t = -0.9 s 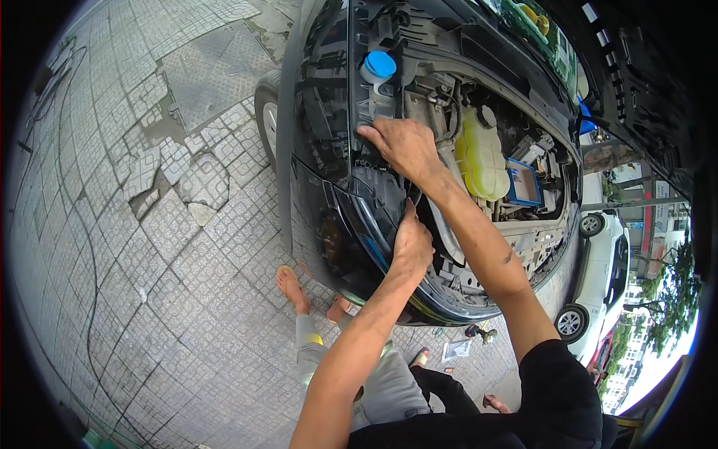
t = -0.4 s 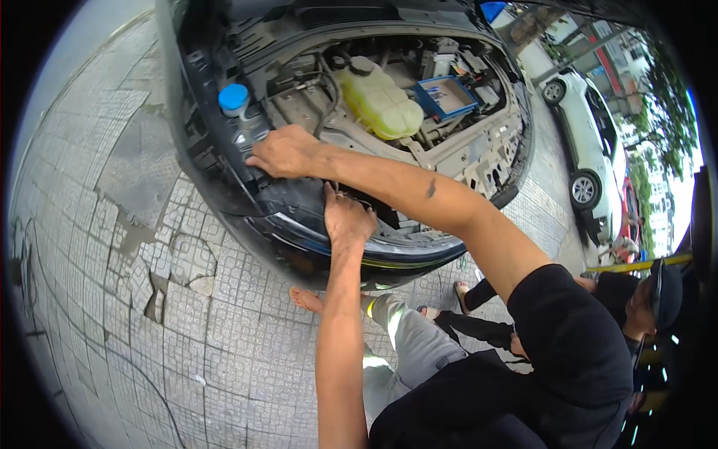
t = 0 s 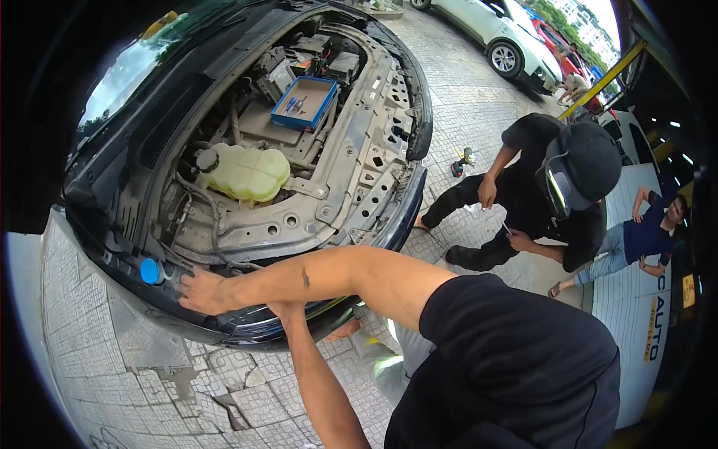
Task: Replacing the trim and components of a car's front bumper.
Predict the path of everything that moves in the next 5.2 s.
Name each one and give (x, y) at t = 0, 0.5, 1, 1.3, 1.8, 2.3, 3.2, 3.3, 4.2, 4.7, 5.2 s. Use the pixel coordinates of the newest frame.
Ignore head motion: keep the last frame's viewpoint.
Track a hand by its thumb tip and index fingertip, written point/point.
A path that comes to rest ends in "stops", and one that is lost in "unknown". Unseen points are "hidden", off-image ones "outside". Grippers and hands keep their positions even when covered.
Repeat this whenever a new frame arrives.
blue and black cordless impact driver: (462, 164) (462, 164) (462, 164) (462, 164) (462, 164) (462, 164) (458, 159) (461, 160) (540, 185) (536, 255) (525, 277)
left hand: (299, 277)/(286, 271) (273, 283)/(263, 285) (274, 278)/(262, 285) (265, 271)/(250, 274) (448, 341)/(441, 335) (457, 288)/(441, 287) (459, 168)/(448, 167) (460, 168)/(449, 166) (547, 190)/(538, 182) (529, 262)/(517, 259) (457, 347)/(459, 350)
right hand: (196, 311)/(190, 301) (190, 311)/(190, 301) (271, 298)/(269, 302) (477, 315)/(475, 320) (518, 366)/(518, 364) (528, 330)/(525, 331) (555, 240)/(555, 245) (558, 241)/(558, 247) (539, 193)/(534, 183) (541, 256)/(537, 255) (499, 287)/(498, 285)

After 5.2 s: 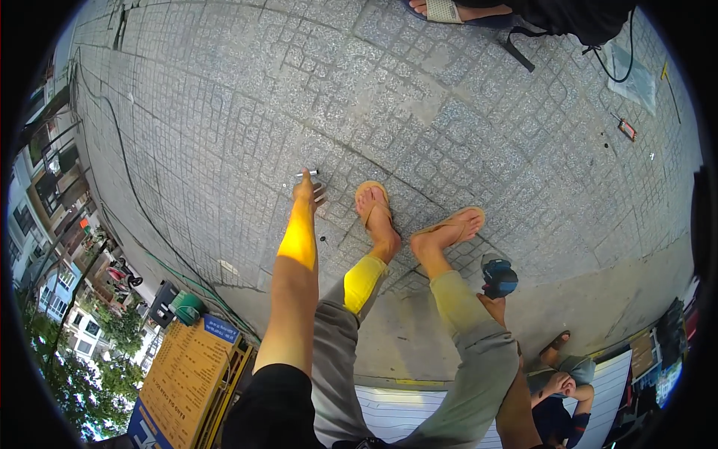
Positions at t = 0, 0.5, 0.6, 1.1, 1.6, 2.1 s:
blue and black cordless impact driver: (498, 278) (503, 275) (505, 283) (524, 354) (631, 291) hidden
small silver socket: (309, 173) (315, 173) (321, 166) outside hidden hidden
left hand: (306, 169)/(311, 181) (315, 177)/(305, 170) (336, 179)/(325, 163) outside unknown
right hand: (465, 217)/(469, 214) (495, 286)/(495, 288) (485, 300)/(487, 312) (494, 366)/(505, 353) (599, 299)/(594, 298) unknown

